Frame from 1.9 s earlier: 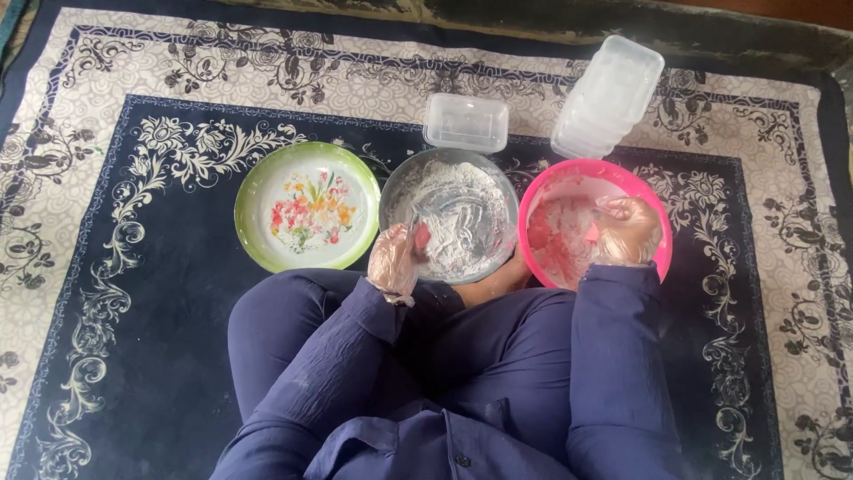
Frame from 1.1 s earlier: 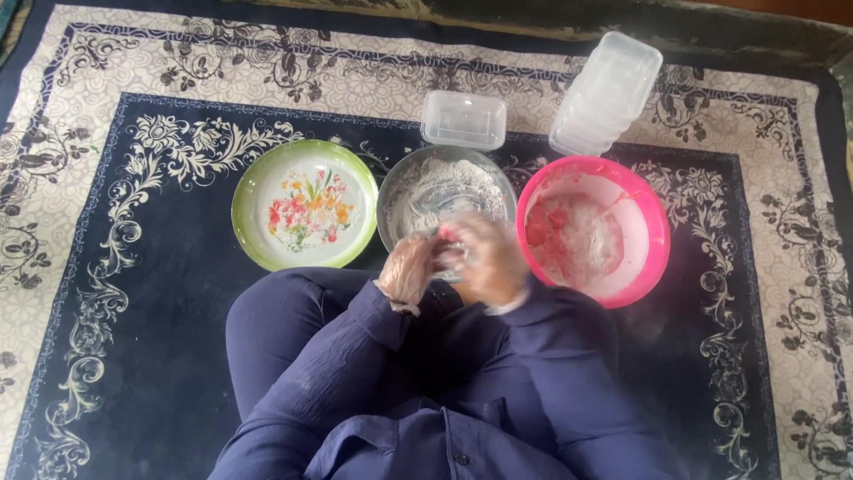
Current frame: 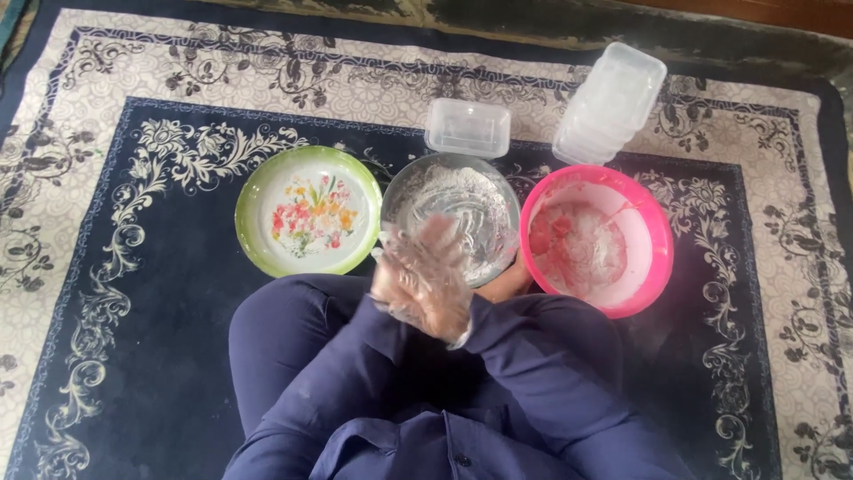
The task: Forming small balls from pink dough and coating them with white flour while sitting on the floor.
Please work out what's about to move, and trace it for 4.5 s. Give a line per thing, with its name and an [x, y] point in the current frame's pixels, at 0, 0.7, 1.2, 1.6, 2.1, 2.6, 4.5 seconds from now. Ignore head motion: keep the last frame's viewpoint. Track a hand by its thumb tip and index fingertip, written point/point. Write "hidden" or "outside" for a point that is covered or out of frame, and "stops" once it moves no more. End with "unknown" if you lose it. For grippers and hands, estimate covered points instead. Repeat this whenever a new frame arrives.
left hand: [394, 254]/[422, 231] [358, 220]/[436, 208] [374, 225]/[411, 217] [407, 234]/[410, 231] [441, 248]/[442, 242] [418, 231]/[426, 227] [372, 231]/[447, 220]
right hand: [385, 291]/[389, 242] [411, 287]/[418, 222] [429, 272]/[408, 242] [457, 220]/[454, 193] [447, 218]/[469, 184] [430, 246]/[420, 213] [412, 266]/[418, 222]

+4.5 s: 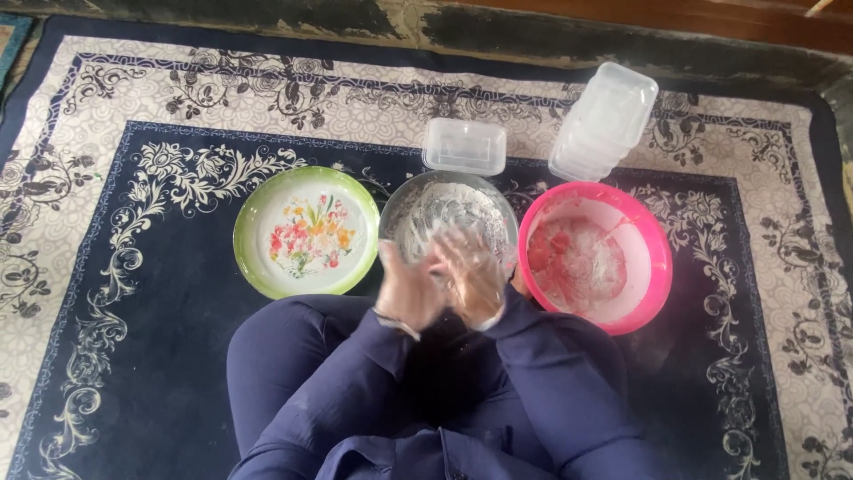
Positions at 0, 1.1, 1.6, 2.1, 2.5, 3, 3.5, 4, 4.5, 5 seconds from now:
small pink dough ball: hidden [426, 288] hidden hidden hidden hidden hidden hidden [445, 296] [440, 293]
left hand: [372, 244]/[448, 231] [357, 241]/[429, 226] [362, 262]/[433, 249] [355, 251]/[423, 234] [387, 275]/[441, 239] [383, 251]/[463, 254] [412, 283]/[457, 293] [420, 283]/[454, 298] [384, 260]/[426, 262] [371, 255]/[447, 248]
right hand: [413, 278]/[419, 234] [404, 305]/[406, 247] [416, 335]/[414, 277] [393, 351]/[398, 288] [394, 351]/[390, 285] [406, 334]/[407, 264] [396, 339]/[400, 264] [419, 333]/[422, 251] [420, 321]/[429, 248] [418, 335]/[425, 260]

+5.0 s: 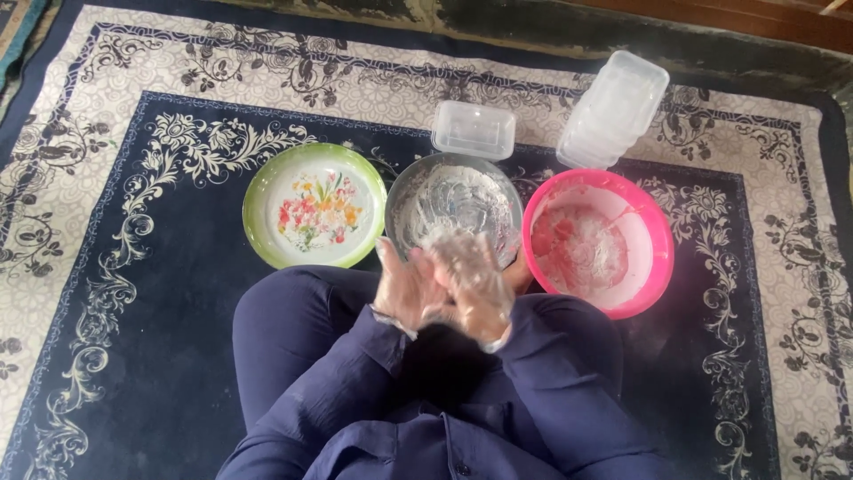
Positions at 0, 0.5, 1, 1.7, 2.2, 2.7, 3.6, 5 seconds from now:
small pink dough ball: [441, 276] [444, 274] [447, 273] [454, 256] [458, 246] [443, 255] [433, 267] [433, 267]
left hand: [374, 237]/[450, 234] [372, 233]/[447, 236] [399, 232]/[457, 236] [391, 228]/[437, 230] [372, 212]/[406, 206] [366, 210]/[376, 200] [376, 213]/[383, 200] [396, 220]/[401, 210]
right hand: [417, 319]/[427, 244] [408, 321]/[405, 257] [439, 274]/[443, 261] [403, 298]/[407, 251] [448, 251]/[446, 241] [442, 258]/[439, 257] [525, 193]/[523, 186] [578, 236]/[578, 229]

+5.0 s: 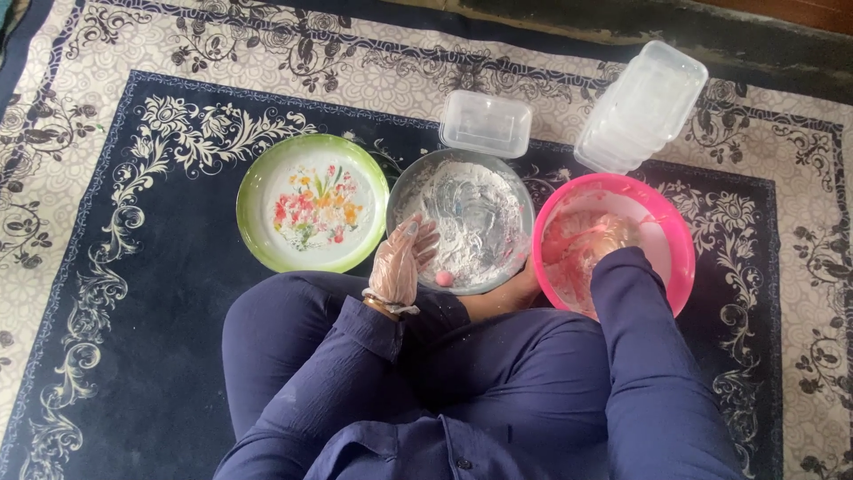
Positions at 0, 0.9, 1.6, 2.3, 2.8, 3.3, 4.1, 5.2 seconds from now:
sticky pink dough piece: hidden hidden [615, 247] [617, 257] [617, 264] [694, 233] [476, 272] hidden
left hand: [413, 225]/[418, 214] [427, 231]/[431, 219] [440, 235]/[443, 226] [440, 235]/[441, 226] [438, 236]/[439, 226] [430, 234]/[440, 225] [467, 254]/[480, 249] [408, 243]/[454, 240]
right hand: [592, 243]/[592, 236] [581, 250]/[585, 254] [614, 241]/[617, 229] [584, 278]/[585, 271] [616, 266]/[623, 257] [702, 243]/[716, 229] [469, 270]/[475, 228] [427, 272]/[421, 235]

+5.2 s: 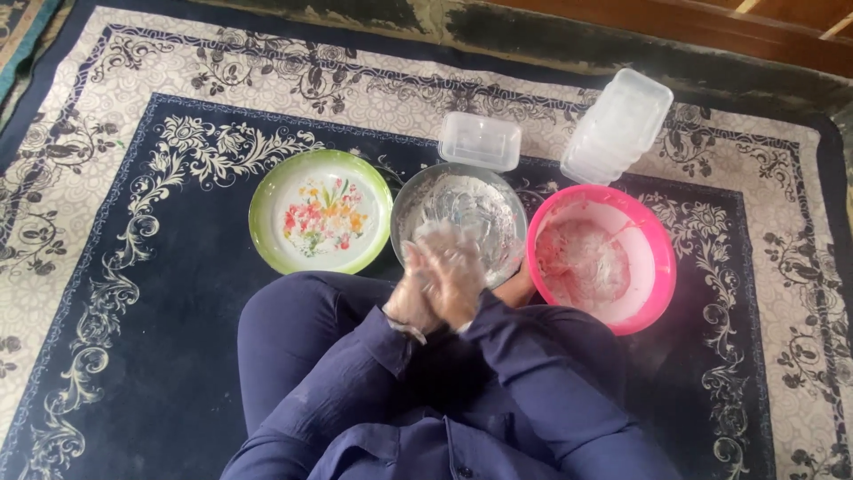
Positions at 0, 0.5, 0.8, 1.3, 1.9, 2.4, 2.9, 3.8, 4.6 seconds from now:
sticky pink dough piece: hidden hidden hidden [441, 278] [436, 276] [436, 277] [442, 280] hidden [449, 256]
left hand: [401, 245]/[445, 242] [438, 274]/[474, 258] [389, 243]/[425, 235] [417, 240]/[439, 246] [407, 240]/[435, 243] [413, 242]/[439, 245] [429, 250]/[446, 251] [430, 247]/[444, 232] [434, 245]/[439, 243]
right hand: [419, 274]/[413, 239] [403, 298]/[414, 249] [409, 307]/[410, 263] [541, 256]/[539, 247] [544, 254]/[542, 240] [544, 253]/[548, 239] [551, 235]/[552, 229] [424, 267]/[428, 231] [436, 248]/[434, 232]

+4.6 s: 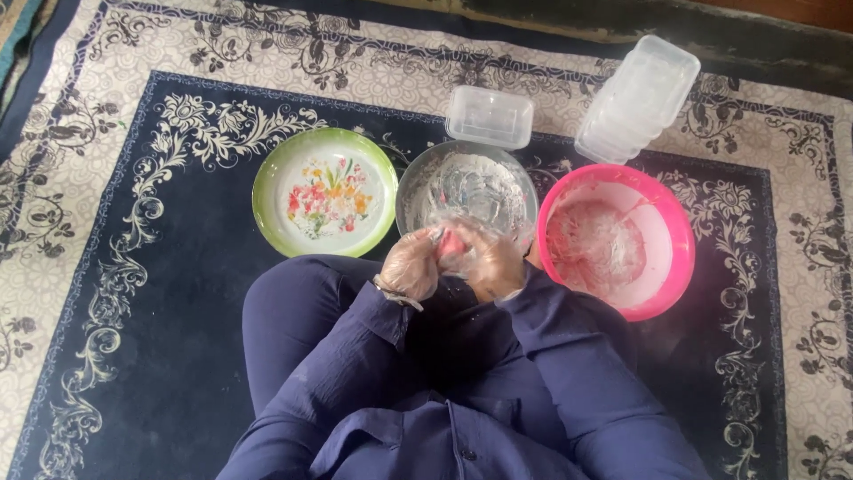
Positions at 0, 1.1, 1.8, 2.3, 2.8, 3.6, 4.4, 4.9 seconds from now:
sticky pink dough piece: [452, 244] [454, 246] [461, 250] [479, 243] [453, 231] [473, 237] [452, 236] [438, 224]
left hand: [437, 232]/[442, 230] [438, 232]/[473, 239] [454, 260]/[450, 247] [448, 237]/[454, 234] [458, 235]/[454, 225] [462, 237]/[466, 239] [456, 242]/[457, 233] [430, 221]/[433, 220]
right hand: [438, 237]/[435, 220] [446, 258]/[448, 243] [464, 249]/[462, 237] [520, 245]/[518, 225] [462, 255]/[468, 200] [494, 245]/[486, 229] [458, 260]/[445, 232] [573, 261]/[568, 249]

